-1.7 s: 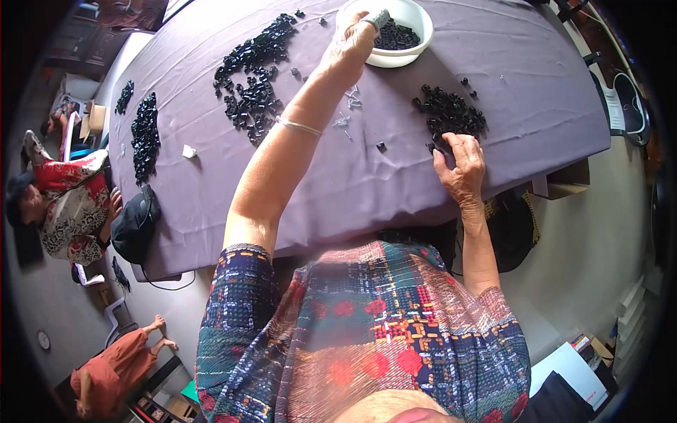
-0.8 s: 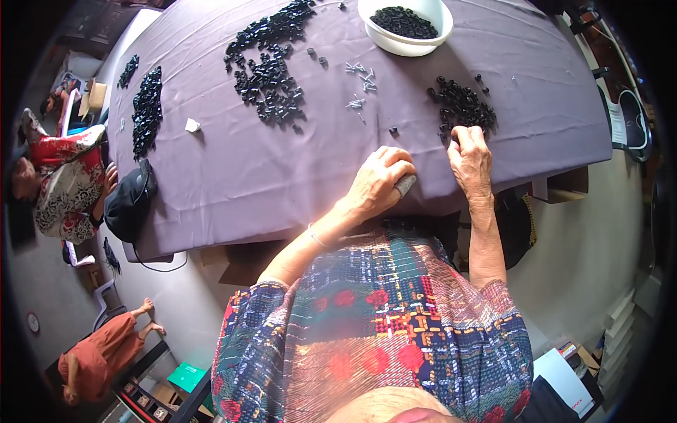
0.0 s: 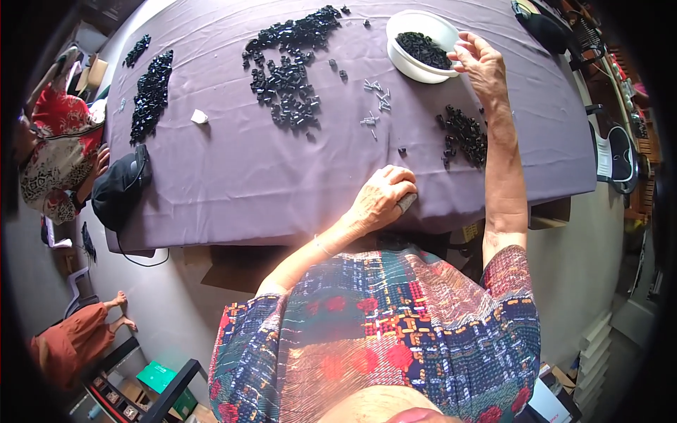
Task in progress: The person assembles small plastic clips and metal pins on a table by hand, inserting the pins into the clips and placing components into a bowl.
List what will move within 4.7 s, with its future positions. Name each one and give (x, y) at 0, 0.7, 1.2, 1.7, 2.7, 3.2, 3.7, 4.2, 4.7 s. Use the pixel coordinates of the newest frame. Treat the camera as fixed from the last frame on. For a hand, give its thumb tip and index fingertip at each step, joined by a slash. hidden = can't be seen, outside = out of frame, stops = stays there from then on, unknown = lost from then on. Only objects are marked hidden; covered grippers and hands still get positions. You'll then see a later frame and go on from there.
small black plastic clip: hidden (437, 140) (437, 143) (437, 143) (437, 143) (442, 152) (451, 151) (452, 46) hidden
right hand: (457, 44)/(455, 34) (441, 147)/(438, 135) (447, 164)/(448, 149) (439, 162)/(440, 154) (459, 92)/(460, 82) (439, 155)/(439, 145) (448, 148)/(450, 143) (459, 46)/(460, 41) (428, 135)/(431, 130)

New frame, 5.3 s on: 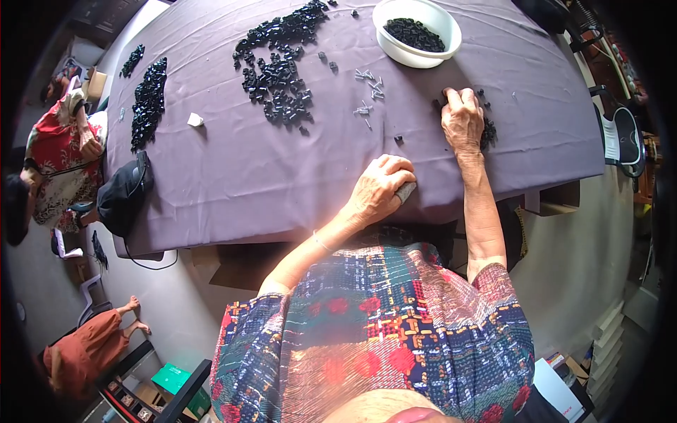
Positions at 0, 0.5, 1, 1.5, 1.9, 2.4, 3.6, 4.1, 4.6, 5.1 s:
small black plastic clip: hidden (426, 141) (426, 141) (426, 141) (426, 141) (433, 134) (439, 170) hidden hidden hidden
left hand: (404, 189)/(412, 181) (405, 188)/(412, 181) (395, 162)/(403, 151) (418, 147)/(416, 127) (427, 143)/(428, 124) (419, 147)/(423, 140) (433, 168)/(442, 164) (437, 175)/(437, 172) (431, 144)/(441, 140) (430, 76)/(430, 70)
right hand: (450, 104)/(447, 90) (442, 150)/(430, 133) (450, 146)/(449, 135) (446, 145)/(446, 130) (448, 146)/(449, 134) (447, 146)/(448, 135) (463, 143)/(461, 136) stops

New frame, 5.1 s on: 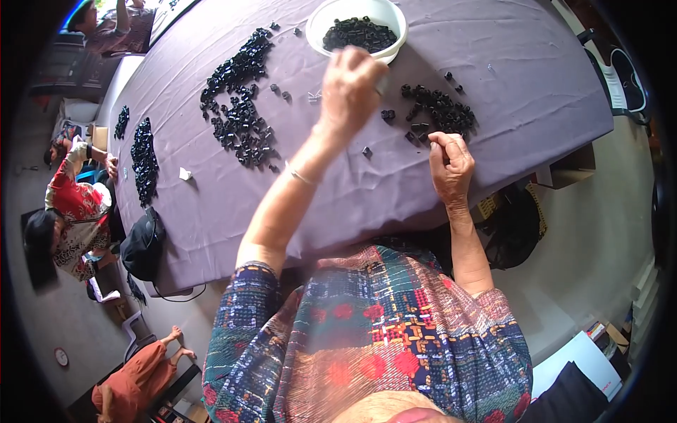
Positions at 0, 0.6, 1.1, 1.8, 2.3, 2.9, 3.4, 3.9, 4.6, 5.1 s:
left hand: (384, 77)/(380, 71) (399, 129)/(397, 123) (294, 158)/(288, 153) (291, 167)/(278, 158) (290, 178)/(281, 171) (308, 178)/(301, 171) (321, 187)/(328, 181) (343, 199)/(352, 195) (364, 194)/(373, 180) (352, 193)/(355, 182)
right hand: (437, 142)/(432, 135) (433, 144)/(430, 136) (434, 142)/(429, 134) (440, 141)/(434, 133) (439, 140)/(433, 133) (437, 143)/(432, 135) (408, 163)/(399, 148) (360, 204)/(352, 192) (447, 113)/(447, 97) (388, 144)/(383, 119)

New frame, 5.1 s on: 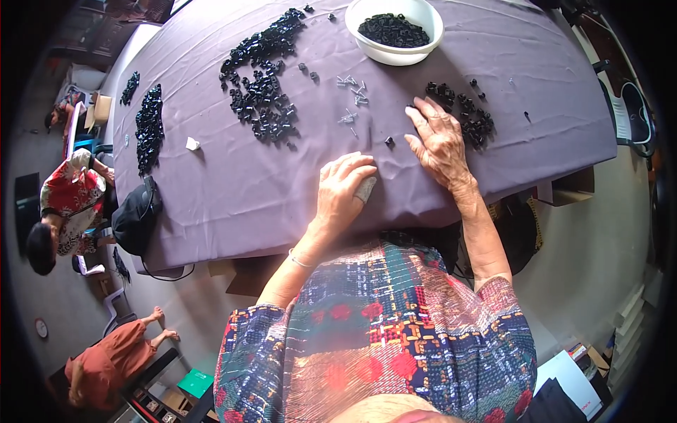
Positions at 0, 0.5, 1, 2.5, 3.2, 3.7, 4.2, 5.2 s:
pile of black plastic clips: (467, 115) (453, 114) (463, 124) (454, 130) (445, 131) stops
small black plastic clip: hidden hidden hidden (406, 136) (415, 127) (423, 62) (420, 22) hidden
right hand: (408, 139)/(407, 114) (432, 125)/(438, 99) (408, 156)/(404, 126) (412, 144)/(408, 125) (418, 131)/(413, 122) (427, 60)/(420, 52) (421, 29)/(420, 15) (403, 149)/(397, 124)

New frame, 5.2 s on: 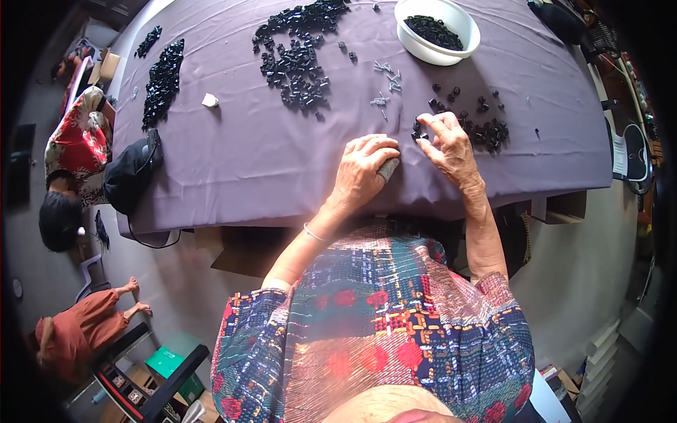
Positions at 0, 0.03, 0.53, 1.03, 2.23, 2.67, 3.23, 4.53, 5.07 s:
small black plastic clip: hidden hidden (419, 121) (419, 121) (419, 125) (437, 122) hidden hidden hidden
left hand: (392, 163)/(394, 155) (392, 163)/(394, 155) (391, 164)/(394, 156) (398, 151)/(400, 142) (336, 137)/(335, 125) (367, 144)/(368, 131) (431, 196)/(435, 165) (430, 184)/(429, 162) (429, 180)/(428, 161)
right hand: (423, 141)/(422, 117) (420, 142)/(418, 119) (422, 139)/(420, 130) (420, 146)/(425, 131) (412, 127)/(417, 109) (434, 119)/(433, 112) (470, 45)/(469, 36) (451, 132)/(448, 121) (449, 130)/(443, 114)

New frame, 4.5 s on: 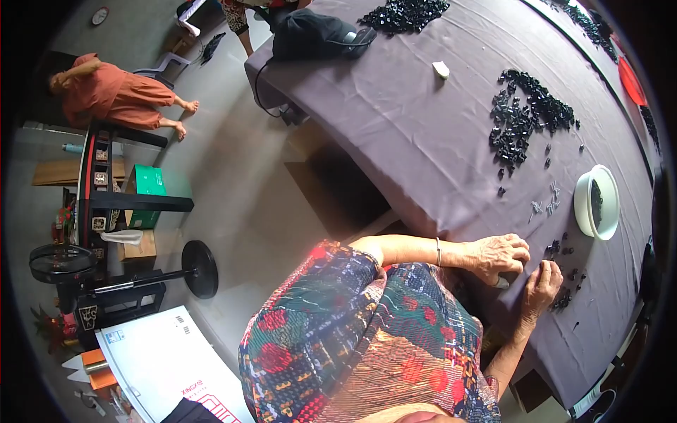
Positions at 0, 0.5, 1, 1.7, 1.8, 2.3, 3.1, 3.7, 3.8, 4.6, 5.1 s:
left hand: (500, 285)/(515, 273) (502, 283)/(515, 271) (502, 286)/(515, 273) (505, 246)/(519, 230) (470, 164)/(462, 132) (475, 175)/(481, 162) (488, 271)/(499, 270) stops
right hand: (540, 269)/(545, 261) (541, 267)/(548, 254) (541, 268)/(547, 260) (538, 277)/(548, 265) (539, 275)/(550, 264) (545, 282)/(552, 275) (525, 293)/(534, 288) (536, 279)/(546, 271) (536, 278)/(546, 269) (534, 271)/(542, 261) (525, 260)/(532, 254)

